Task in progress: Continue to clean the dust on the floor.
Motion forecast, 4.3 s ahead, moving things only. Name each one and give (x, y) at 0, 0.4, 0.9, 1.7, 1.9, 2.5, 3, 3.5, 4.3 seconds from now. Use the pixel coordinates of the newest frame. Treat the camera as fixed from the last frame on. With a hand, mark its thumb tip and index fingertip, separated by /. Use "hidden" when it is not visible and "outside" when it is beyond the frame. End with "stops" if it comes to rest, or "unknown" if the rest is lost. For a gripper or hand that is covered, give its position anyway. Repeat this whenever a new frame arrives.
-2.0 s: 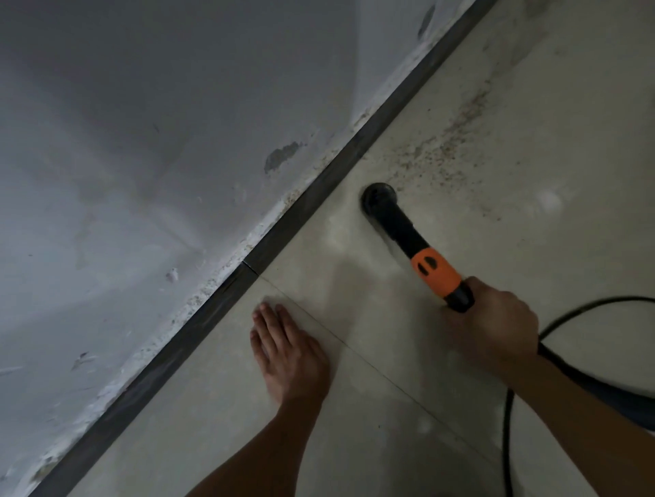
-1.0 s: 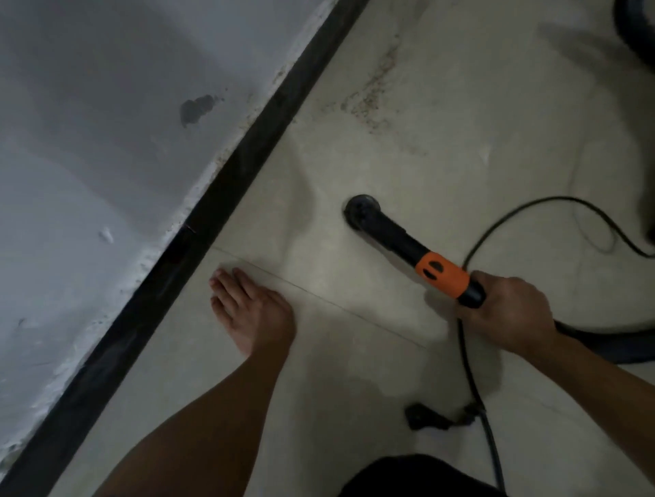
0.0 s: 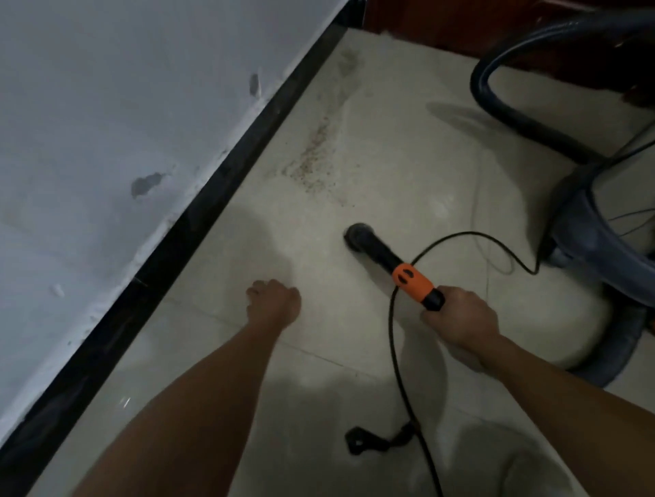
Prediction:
black vacuum hose with orange-collared handle and round brush: (412, 282) (427, 243) (403, 239) (393, 196) (389, 242) (375, 287) (371, 220) (372, 201) (350, 177)
left hand: (291, 289)/(268, 286) (293, 264)/(262, 263) (292, 263)/(261, 262) (292, 258)/(261, 257) (293, 256)/(260, 255) (256, 286)/(236, 267) (260, 259)/(233, 258) stops
right hand: (426, 316)/(434, 311) (432, 272)/(444, 271) (411, 261)/(418, 252) (401, 218)/(408, 214) (398, 262)/(412, 253) (385, 306)/(393, 295) (384, 238)/(390, 232) (382, 220)/(389, 215) (355, 197)/(364, 194)

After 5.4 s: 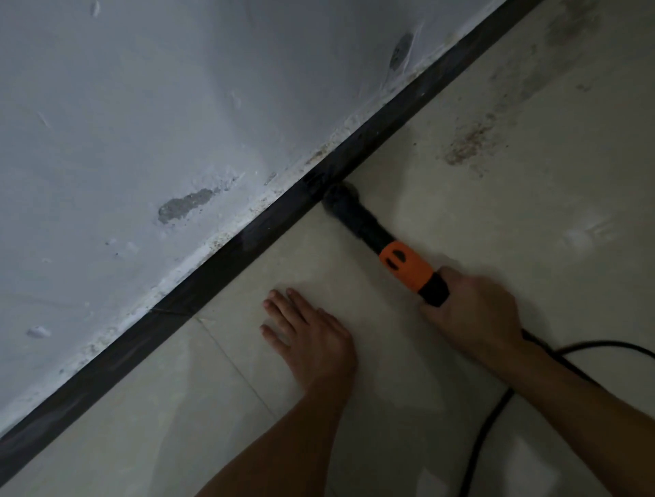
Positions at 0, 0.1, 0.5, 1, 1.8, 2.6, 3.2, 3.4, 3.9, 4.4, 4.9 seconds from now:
black vacuum hose with orange-collared handle and round brush: (406, 265) (421, 249) (473, 168) (459, 374) outside (523, 263) (534, 203) (536, 196) (524, 151) (519, 108) (573, 243)
left hand: (316, 311)/(283, 292) (317, 310)/(284, 291) (317, 312)/(283, 293) (316, 314)/(286, 296) (391, 241)/(367, 221) (399, 228)/(368, 210) stops
right hand: (422, 300)/(435, 293) (436, 282)/(450, 276) (465, 207)/(488, 208) (460, 421)/(484, 416) (645, 332)/(654, 334) (525, 297)/(545, 292) (529, 244)/(547, 238) (531, 234)/(548, 229) (520, 191)/(532, 189) (505, 146)/(520, 151) (563, 295)/(595, 300)

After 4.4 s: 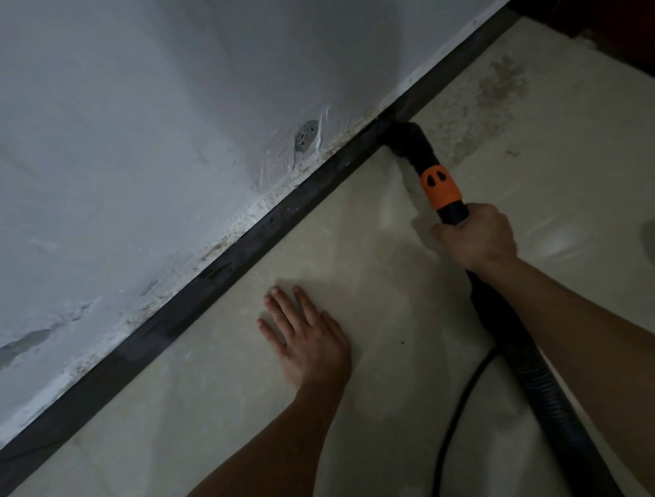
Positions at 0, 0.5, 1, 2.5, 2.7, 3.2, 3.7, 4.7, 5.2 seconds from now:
black vacuum hose with orange-collared handle and round brush: (441, 188) (492, 354) (533, 484) (570, 240) (620, 207) (557, 228) (571, 182) (534, 135) (510, 157)
left hand: (322, 311)/(288, 288) (321, 313)/(292, 289) (322, 320)/(292, 292) (379, 236)/(355, 212) (378, 238)/(353, 220) (375, 239)/(354, 213) (381, 226)/(355, 202) stops
right hand: (430, 226)/(446, 229) (485, 412)/(514, 426) outside (548, 272)/(554, 275) (591, 234)/(592, 245) (539, 262)/(547, 265) (554, 214)/(562, 216) (520, 166)/(528, 168) (506, 192)/(514, 191)

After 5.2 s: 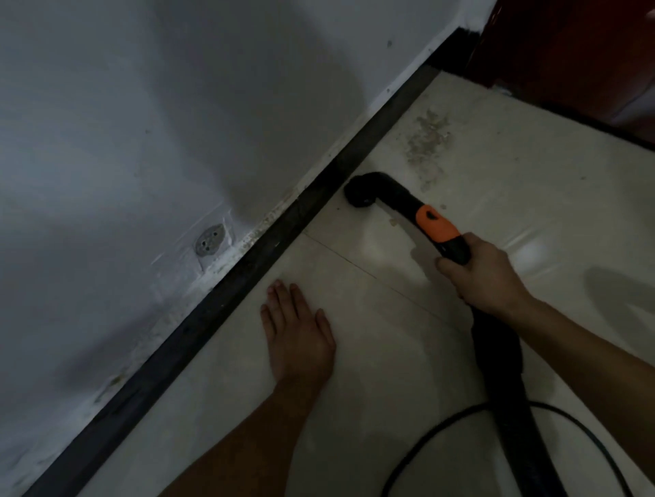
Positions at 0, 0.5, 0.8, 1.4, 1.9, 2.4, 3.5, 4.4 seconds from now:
black vacuum hose with orange-collared handle and round brush: (437, 224) (401, 246) (410, 291) (520, 252) (485, 226) (495, 195) (480, 119) (510, 154)
left hand: (317, 308)/(287, 284) (295, 328)/(277, 295) (276, 349)/(262, 314) (365, 255)/(347, 228) (360, 240)/(344, 219) (359, 244)/(342, 222) (364, 237)/(344, 224) (362, 238)/(343, 223)
right hand: (438, 260)/(447, 257) (398, 283)/(414, 279) (415, 331)/(426, 315) (506, 287)/(520, 288) (477, 260)/(489, 257) (487, 222)/(501, 222) (473, 147)/(482, 145) (501, 185)/(512, 182)

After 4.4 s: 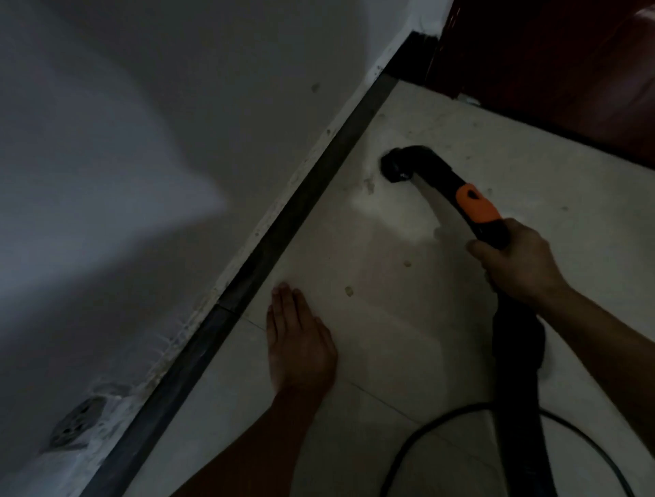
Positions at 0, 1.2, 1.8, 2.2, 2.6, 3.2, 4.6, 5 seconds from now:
black vacuum hose with orange-collared handle and round brush: (478, 205) (454, 220) (524, 238) (508, 175) (470, 146) (445, 176) (453, 101) (446, 161)
left hand: (312, 320)/(291, 296) (311, 323)/(291, 298) (343, 283)/(328, 258) (351, 260)/(331, 237) stops
right hand: (470, 244)/(482, 238) (447, 261)/(463, 254) (511, 275)/(524, 274) (490, 208)/(505, 209) (458, 177)/(473, 176) (439, 213)/(454, 207) (439, 130)/(461, 127) (444, 198)/(454, 189)

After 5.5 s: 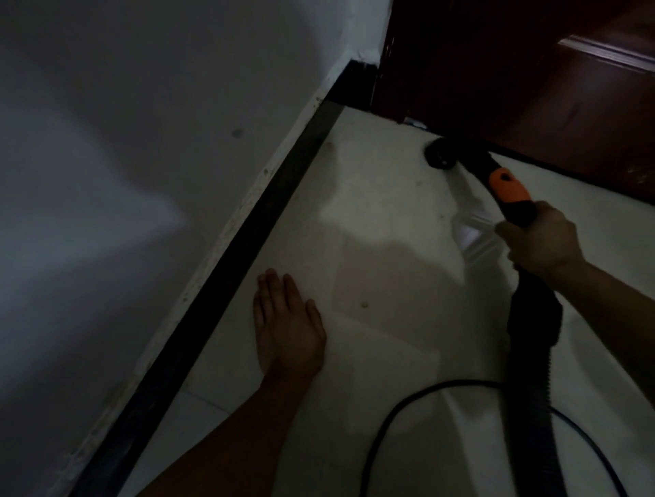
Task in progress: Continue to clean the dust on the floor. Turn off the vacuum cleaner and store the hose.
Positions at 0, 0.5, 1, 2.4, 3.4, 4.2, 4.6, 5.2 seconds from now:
black vacuum hose with orange-collared handle and round brush: (509, 187) (514, 271) (368, 232) hidden hidden hidden hidden hidden
left hand: (304, 306)/(282, 283) (309, 304)/(283, 277) (230, 483)/(222, 443) unknown
right hand: (496, 227)/(516, 221) (499, 316)/(516, 310) (358, 289)/(369, 286) unknown

